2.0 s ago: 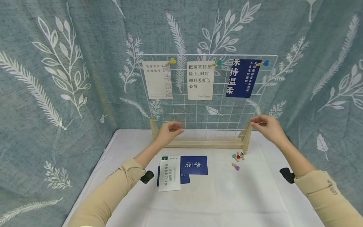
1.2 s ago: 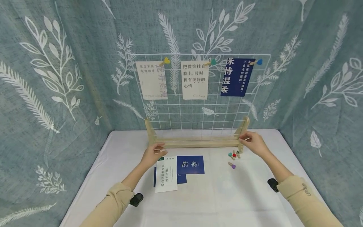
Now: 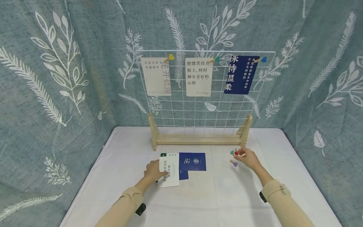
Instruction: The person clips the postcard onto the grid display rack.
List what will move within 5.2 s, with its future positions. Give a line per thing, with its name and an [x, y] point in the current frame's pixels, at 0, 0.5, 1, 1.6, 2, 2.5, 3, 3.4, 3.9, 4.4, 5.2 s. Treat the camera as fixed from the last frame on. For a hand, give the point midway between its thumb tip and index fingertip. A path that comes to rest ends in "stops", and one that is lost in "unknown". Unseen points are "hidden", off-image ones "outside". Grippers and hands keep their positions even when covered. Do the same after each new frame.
white postcard with black text: [169, 172] [169, 172] [170, 171] [169, 171] [170, 169] [167, 167] [168, 172] [175, 176] [177, 180] [177, 180] [173, 162]
left hand: [157, 165] [159, 168] [160, 170] [160, 170] [160, 169] [153, 166] [153, 169] [159, 176] [161, 171] [160, 173] [156, 159]
right hand: [227, 154] [228, 159] [229, 161] [228, 161] [229, 161] [228, 161] [227, 162] [228, 163] [228, 163] [227, 162] [226, 160]

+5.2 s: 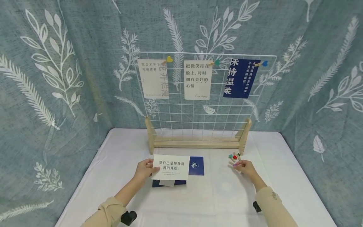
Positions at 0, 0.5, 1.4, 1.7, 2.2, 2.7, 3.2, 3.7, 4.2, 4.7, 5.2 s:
white postcard with black text: [171, 167] [169, 160] [169, 147] [170, 145] [169, 139] [167, 132] [165, 126] [165, 119] [165, 114] [164, 112] [163, 111]
purple heart clothespin: [233, 165] [229, 159] [219, 149] [213, 144] [205, 136] [199, 129] [195, 121] [190, 113] [189, 108] [188, 104] [186, 104]
left hand: [153, 164] [150, 156] [151, 146] [151, 143] [151, 137] [149, 130] [147, 125] [147, 117] [147, 113] [146, 111] [146, 110]
right hand: [225, 164] [223, 159] [213, 147] [207, 143] [199, 134] [194, 127] [189, 120] [185, 113] [183, 108] [183, 104] [181, 103]

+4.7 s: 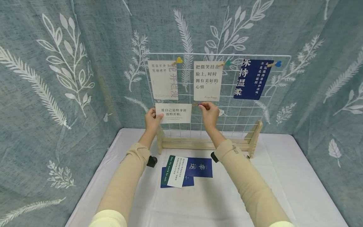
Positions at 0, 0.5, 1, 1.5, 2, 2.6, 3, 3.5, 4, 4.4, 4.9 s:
left hand: [155, 112] [155, 110] [156, 109] [156, 111] [155, 107] [152, 106] [153, 108] [152, 110] [154, 117] [158, 124] [164, 134]
right hand: [192, 105] [190, 104] [188, 103] [188, 103] [188, 105] [190, 107] [193, 109] [195, 114] [199, 120] [202, 124] [209, 131]

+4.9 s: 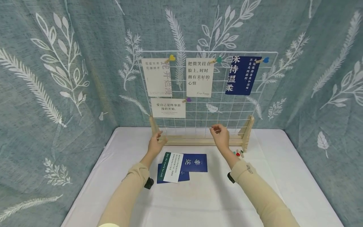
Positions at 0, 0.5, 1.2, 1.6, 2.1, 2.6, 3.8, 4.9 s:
left hand: [159, 133] [163, 141] [167, 149] [168, 156] [168, 155] [167, 158] [166, 159] [163, 159]
right hand: [203, 127] [208, 135] [217, 146] [217, 150] [223, 157] [228, 163] [231, 168] [233, 152]

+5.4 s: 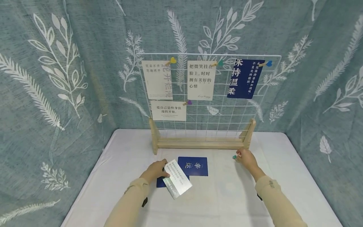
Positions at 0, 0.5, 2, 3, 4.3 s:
green and white postcard: [175, 179] [176, 181] [185, 178] [189, 175] [194, 169]
left hand: [162, 169] [164, 168] [170, 166] [173, 164] [175, 159]

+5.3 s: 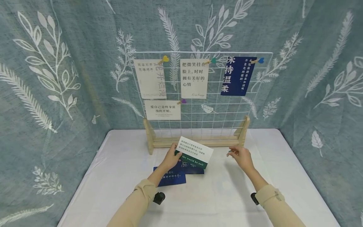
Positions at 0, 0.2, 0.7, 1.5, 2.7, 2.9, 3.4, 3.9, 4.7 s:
green and white postcard: [193, 153] [195, 150] [198, 143] [203, 131] [209, 112] [210, 110] [212, 108] [213, 106] [213, 105]
teal heart clothespin: [230, 153] [229, 152] [230, 146] [228, 137] [234, 114] [236, 109] [237, 101] [234, 100] [232, 98]
left hand: [175, 148] [176, 146] [179, 140] [183, 129] [189, 114] [190, 112] [191, 111] [193, 109] [190, 109]
right hand: [221, 149] [220, 148] [221, 143] [221, 136] [227, 115] [229, 110] [229, 101] stops

